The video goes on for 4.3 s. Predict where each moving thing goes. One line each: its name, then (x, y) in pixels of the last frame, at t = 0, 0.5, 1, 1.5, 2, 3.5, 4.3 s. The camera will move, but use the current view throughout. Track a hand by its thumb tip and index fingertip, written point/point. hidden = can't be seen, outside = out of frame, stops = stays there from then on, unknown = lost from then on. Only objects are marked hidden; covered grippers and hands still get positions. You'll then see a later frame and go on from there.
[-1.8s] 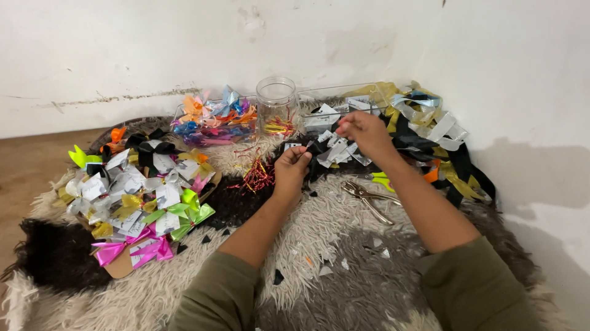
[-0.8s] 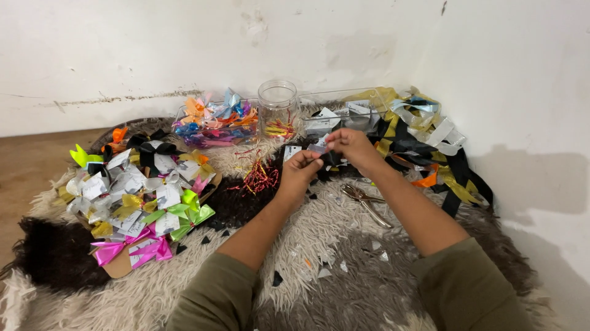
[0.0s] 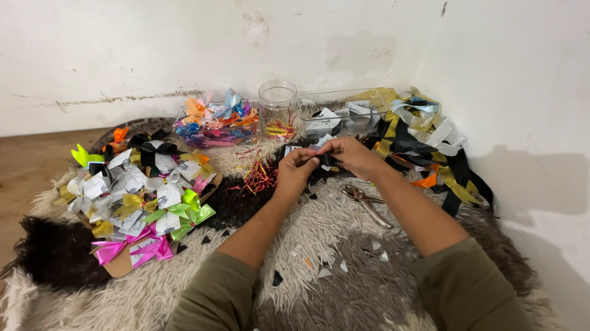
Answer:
black ribbon bow: (324, 158) (321, 160) (317, 156) (317, 158) (315, 154) (307, 148) (311, 158)
left hand: (318, 161)/(315, 153) (318, 161)/(314, 148) (313, 157)/(312, 150) (311, 157)/(310, 149) (310, 155)/(308, 152) (300, 153)/(299, 150) (310, 156)/(309, 151)
right hand: (324, 156)/(319, 155) (318, 151)/(321, 144) (320, 154)/(316, 145) (321, 157)/(315, 148) (329, 159)/(312, 145) (308, 167)/(319, 136) (313, 161)/(308, 150)

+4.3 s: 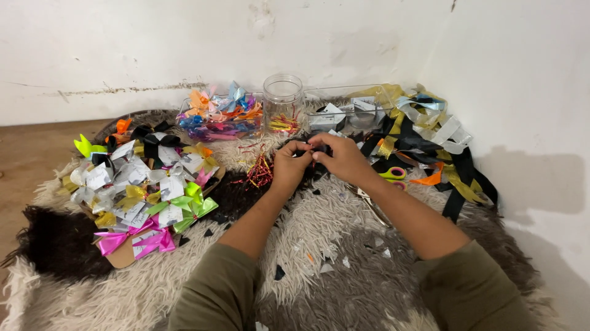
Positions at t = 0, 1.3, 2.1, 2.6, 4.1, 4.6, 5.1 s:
red twist tie: (309, 149) (319, 162) (323, 160) (311, 153) (314, 150) hidden hidden
left hand: (312, 152)/(311, 146) (319, 151)/(317, 149) (321, 159)/(323, 154) (303, 150)/(305, 146) (313, 152)/(313, 148) stops
right hand: (315, 156)/(310, 145) (319, 152)/(319, 157) (324, 153)/(322, 143) (317, 156)/(318, 154) (319, 156)/(325, 155) (318, 163)/(312, 155) (315, 152)/(318, 159)

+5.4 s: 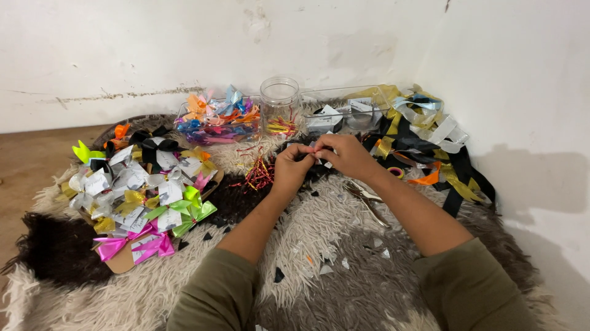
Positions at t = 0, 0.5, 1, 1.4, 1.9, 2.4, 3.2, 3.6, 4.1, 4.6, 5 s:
right hand: (315, 153)/(318, 155) (318, 151)/(319, 149) (320, 151)/(321, 148) (323, 152)/(322, 144) (324, 149)/(319, 147) (324, 152)/(320, 151) (327, 154)/(323, 151) (322, 155)/(322, 152) stops

